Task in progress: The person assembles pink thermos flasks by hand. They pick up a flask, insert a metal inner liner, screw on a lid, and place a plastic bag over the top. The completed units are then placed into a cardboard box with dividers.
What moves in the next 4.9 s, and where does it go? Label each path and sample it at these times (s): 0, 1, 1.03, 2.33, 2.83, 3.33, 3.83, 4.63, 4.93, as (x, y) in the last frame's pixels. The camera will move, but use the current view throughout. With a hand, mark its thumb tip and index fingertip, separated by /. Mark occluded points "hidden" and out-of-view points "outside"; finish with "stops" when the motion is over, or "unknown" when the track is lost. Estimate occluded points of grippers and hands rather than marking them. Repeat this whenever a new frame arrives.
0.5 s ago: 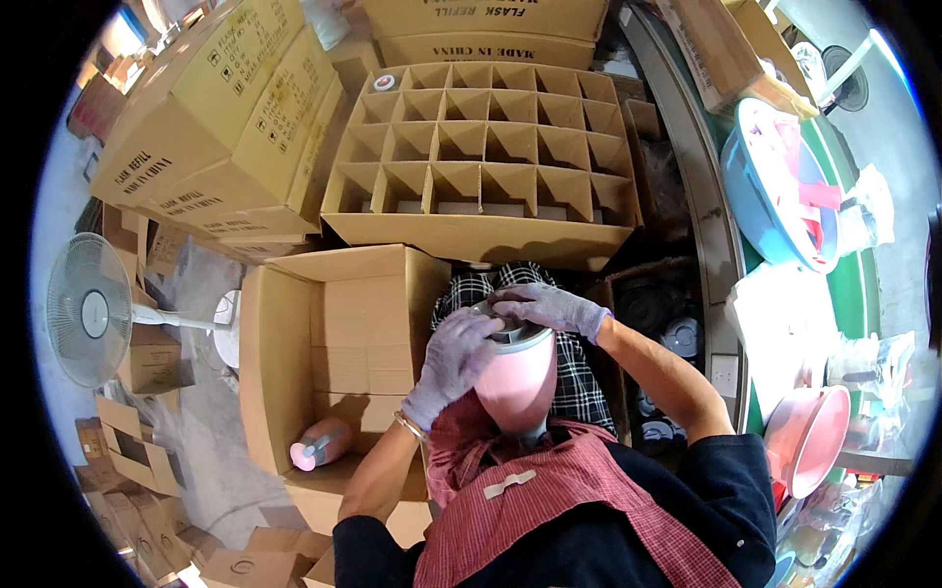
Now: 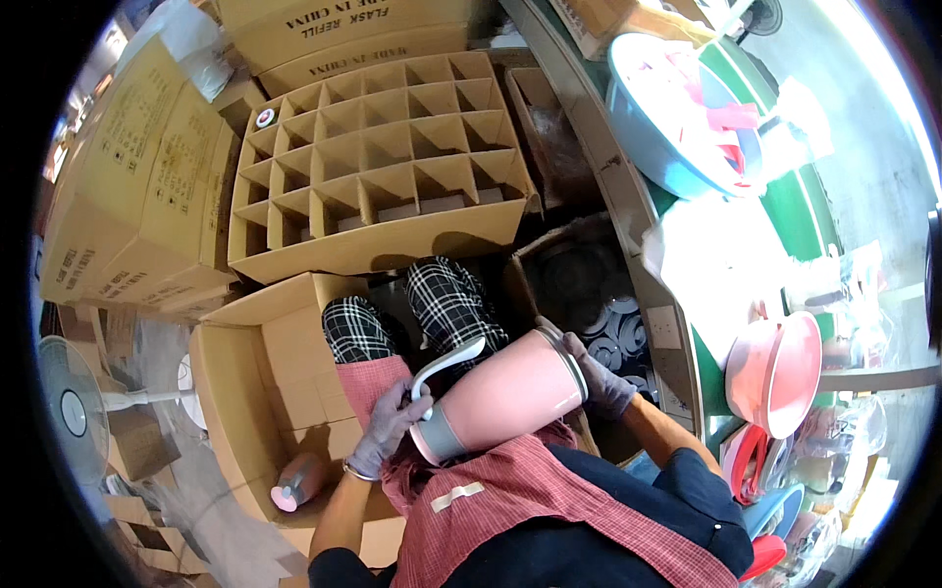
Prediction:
pink thermos flask with grey handle and base: (500, 394) (491, 355) (490, 360) (477, 394) (469, 357) (461, 409) (442, 396) (422, 358) (432, 360)
round hang tag with yellow string: hidden hidden hidden hidden hidden hidden hidden (765, 340) (795, 351)
left hand: (429, 396)/(428, 385) (429, 370)/(425, 364) (425, 368)/(420, 362) (414, 361)/(429, 369) (381, 355)/(391, 356) (400, 374)/(410, 372) (364, 372)/(370, 349) (373, 410)/(376, 398) (365, 402)/(371, 380)
right hand: (557, 342)/(540, 319) (560, 285)/(528, 281) (561, 287)/(531, 279) (570, 459)/(487, 369) (540, 342)/(521, 273) (514, 390)/(516, 371) (507, 386)/(509, 362) (758, 339)/(762, 341) (802, 349)/(802, 348)

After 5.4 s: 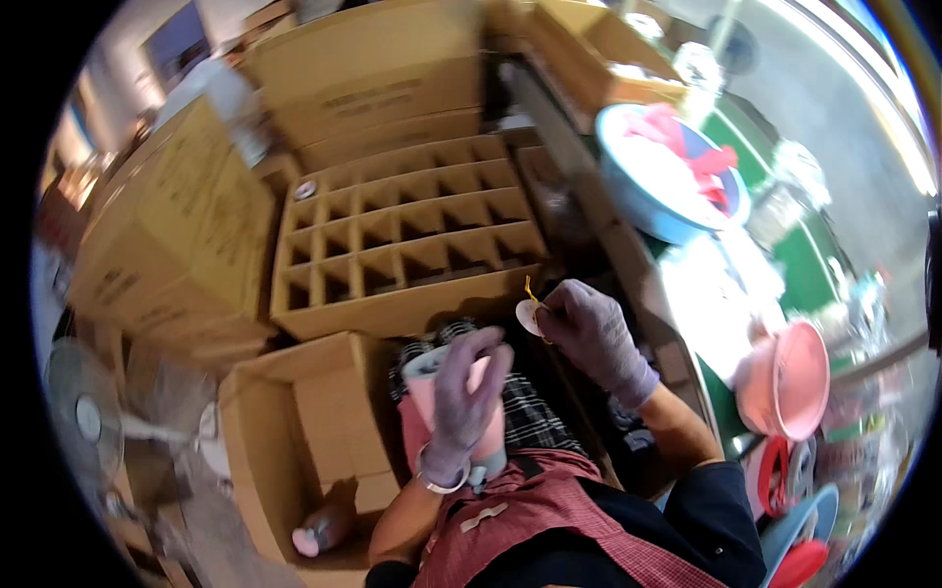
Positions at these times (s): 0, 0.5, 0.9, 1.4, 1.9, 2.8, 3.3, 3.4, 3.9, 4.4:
pink thermos flask with grey handle and base: (459, 409) (459, 409) (459, 409) (459, 409) (459, 409) (459, 409) (459, 409) (459, 409) (461, 397) (489, 337)
round hang tag with yellow string: (531, 316) (485, 321) (474, 475) (454, 479) hidden hidden hidden hidden hidden hidden
clear plastic bag: hidden hidden hidden hidden (700, 296) (580, 271) (435, 306) (435, 309) (476, 334) (444, 367)
left hand: (496, 354)/(496, 339) (366, 358)/(377, 365) (406, 488)/(436, 482) (411, 481)/(432, 485) (345, 440)/(359, 437) (495, 292)/(496, 286) (398, 375)/(408, 376) (398, 384)/(409, 382) (480, 479)/(467, 462) (435, 404)/(420, 361)
right hand: (541, 315)/(553, 309) (491, 316)/(502, 328) (502, 476)/(490, 466) (481, 481)/(466, 486) (718, 241)/(725, 229) (545, 277)/(537, 269) (488, 348)/(491, 352) (499, 352)/(501, 356) (483, 437)/(471, 422) (460, 418)/(416, 380)

